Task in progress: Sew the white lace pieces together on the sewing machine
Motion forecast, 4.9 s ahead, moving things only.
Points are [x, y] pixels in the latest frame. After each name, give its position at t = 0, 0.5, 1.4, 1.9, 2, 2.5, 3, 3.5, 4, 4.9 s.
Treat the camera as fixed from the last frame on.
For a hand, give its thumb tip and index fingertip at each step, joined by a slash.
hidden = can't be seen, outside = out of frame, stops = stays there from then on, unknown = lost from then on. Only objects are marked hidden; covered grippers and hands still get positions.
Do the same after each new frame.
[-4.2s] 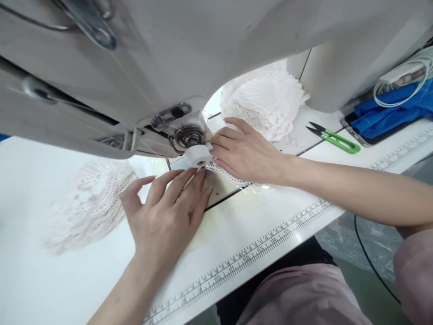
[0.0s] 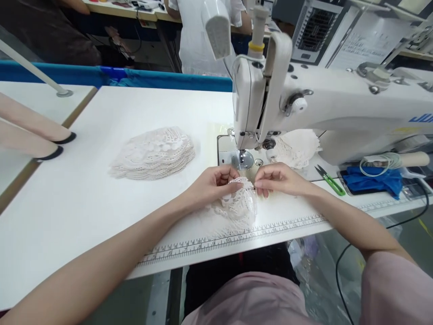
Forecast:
white lace piece: [232, 209] [228, 206] [231, 207] [231, 208] [230, 209] [227, 207] [235, 223] [236, 221] [237, 218] [245, 218]
left hand: [246, 186]/[237, 187] [250, 185]/[248, 184] [250, 189]/[245, 187] [250, 190]/[247, 193] [251, 193]/[244, 194] [248, 188]/[245, 188] [242, 200]/[237, 209] [241, 200]/[235, 211] [239, 195]/[231, 207] [242, 196]/[247, 198]
right hand: [256, 187]/[258, 191] [253, 182]/[253, 183] [252, 181]/[254, 181] [258, 185]/[258, 187] [258, 185]/[260, 188] [319, 190]/[325, 192] [251, 204]/[251, 201] [250, 209]/[249, 202] [259, 224]/[262, 227] [256, 212]/[249, 195]

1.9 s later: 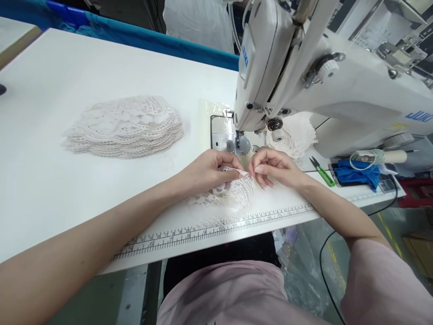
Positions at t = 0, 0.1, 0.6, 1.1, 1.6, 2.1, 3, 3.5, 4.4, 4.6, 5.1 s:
white lace piece: [226, 194] [225, 195] [221, 193] [233, 209] [234, 207] [234, 204] [245, 204] [249, 199] [252, 192] [255, 193] [257, 190]
left hand: [249, 175]/[243, 179] [250, 179]/[241, 180] [247, 172]/[241, 173] [241, 184]/[235, 194] [240, 184]/[233, 196] [238, 178]/[228, 192] [242, 179]/[249, 182] [250, 181]/[254, 179] [236, 184]/[239, 177] [236, 183]/[244, 181] [236, 182]/[245, 176]
right hand: [258, 169]/[258, 172] [258, 170]/[259, 174] [317, 179]/[321, 182] [254, 187]/[253, 185] [250, 194]/[250, 186] [259, 211]/[261, 214] [258, 196]/[252, 178] [262, 180]/[259, 178] [241, 164]/[238, 167] [240, 162]/[236, 158] [248, 161]/[245, 148]

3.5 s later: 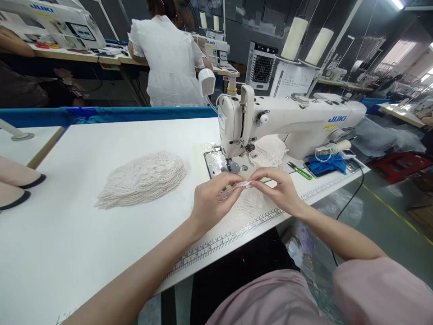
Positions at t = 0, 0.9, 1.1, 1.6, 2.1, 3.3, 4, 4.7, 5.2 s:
white lace piece: [246, 198] [250, 199] [252, 200] [253, 197] [251, 196] [248, 184] [242, 180] stops
left hand: [243, 186]/[245, 184] [236, 197]/[236, 190] [236, 196]/[241, 192] [236, 196]/[241, 189] [235, 195]/[240, 189] [236, 188]/[238, 182] [234, 184]/[235, 178] stops
right hand: [250, 183]/[248, 183] [235, 181]/[234, 185] [234, 180]/[231, 179] [241, 178]/[235, 169] [240, 184]/[234, 171] [244, 172]/[236, 169] [240, 174]/[234, 172] [241, 172]/[234, 170] [243, 171]/[237, 172]

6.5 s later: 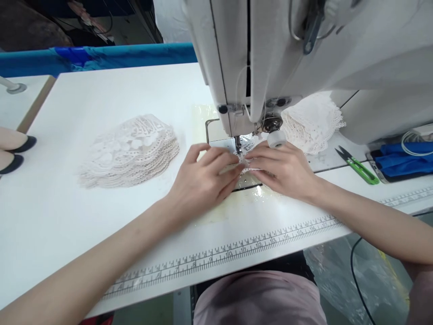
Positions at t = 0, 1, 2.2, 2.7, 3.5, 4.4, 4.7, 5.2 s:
white lace piece: [252, 161] [250, 151] [248, 150] [249, 147] [247, 146] [248, 144] [249, 144] [248, 165]
left hand: [237, 174]/[243, 171] [237, 181]/[246, 170] [236, 173]/[242, 165] [236, 172]/[242, 161] [237, 169]/[239, 158] [237, 169]/[240, 156] [236, 168]/[241, 156] [235, 174]/[229, 172]
right hand: [250, 169]/[248, 168] [255, 166]/[248, 170] [249, 169]/[243, 162] [247, 173]/[244, 162] [247, 171]/[242, 160] [247, 169]/[243, 156] [246, 171]/[241, 155] [258, 151]/[259, 155]

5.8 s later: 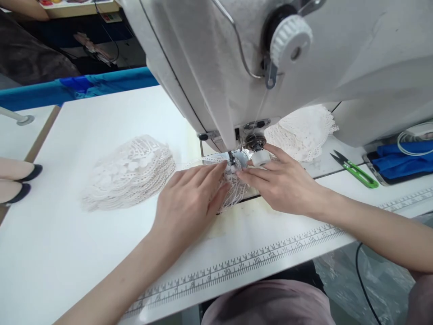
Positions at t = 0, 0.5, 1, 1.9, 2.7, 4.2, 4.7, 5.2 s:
white lace piece: [227, 182] [203, 168] [203, 168] [201, 170] [210, 170] [202, 166] stops
left hand: [224, 182]/[224, 164] [236, 191]/[238, 177] [238, 198]/[237, 177] [231, 196]/[236, 189] [237, 173]/[238, 163] [229, 191]/[242, 177] [228, 190]/[240, 179] [228, 189]/[238, 177]
right hand: [261, 178]/[239, 176] [246, 190]/[241, 187] [251, 179]/[241, 178] [254, 175]/[241, 175] [240, 162]/[242, 162] [244, 185]/[237, 180] [243, 185]/[239, 176] [242, 182]/[239, 174]

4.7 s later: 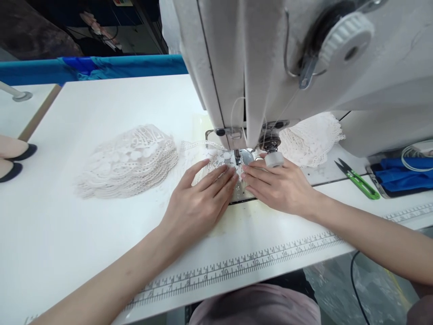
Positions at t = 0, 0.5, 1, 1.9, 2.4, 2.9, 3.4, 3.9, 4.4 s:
white lace piece: [206, 161] [206, 160] [206, 157] [205, 155] [201, 151] [199, 194] [142, 238] [123, 156] [132, 156]
left hand: [231, 188]/[245, 178] [232, 187]/[242, 176] [233, 188]/[241, 175] [233, 182]/[238, 169] [228, 175]/[232, 161] [209, 187]/[214, 198] [110, 247]/[117, 247] [94, 128]/[107, 135] [91, 134]/[104, 127]
right hand: [247, 185]/[243, 176] [247, 182]/[243, 174] [257, 169]/[244, 168] [256, 169]/[242, 167] [261, 167]/[246, 166] [235, 213]/[218, 171] [123, 229]/[150, 237] [136, 134]/[147, 142] [163, 137]/[163, 139]

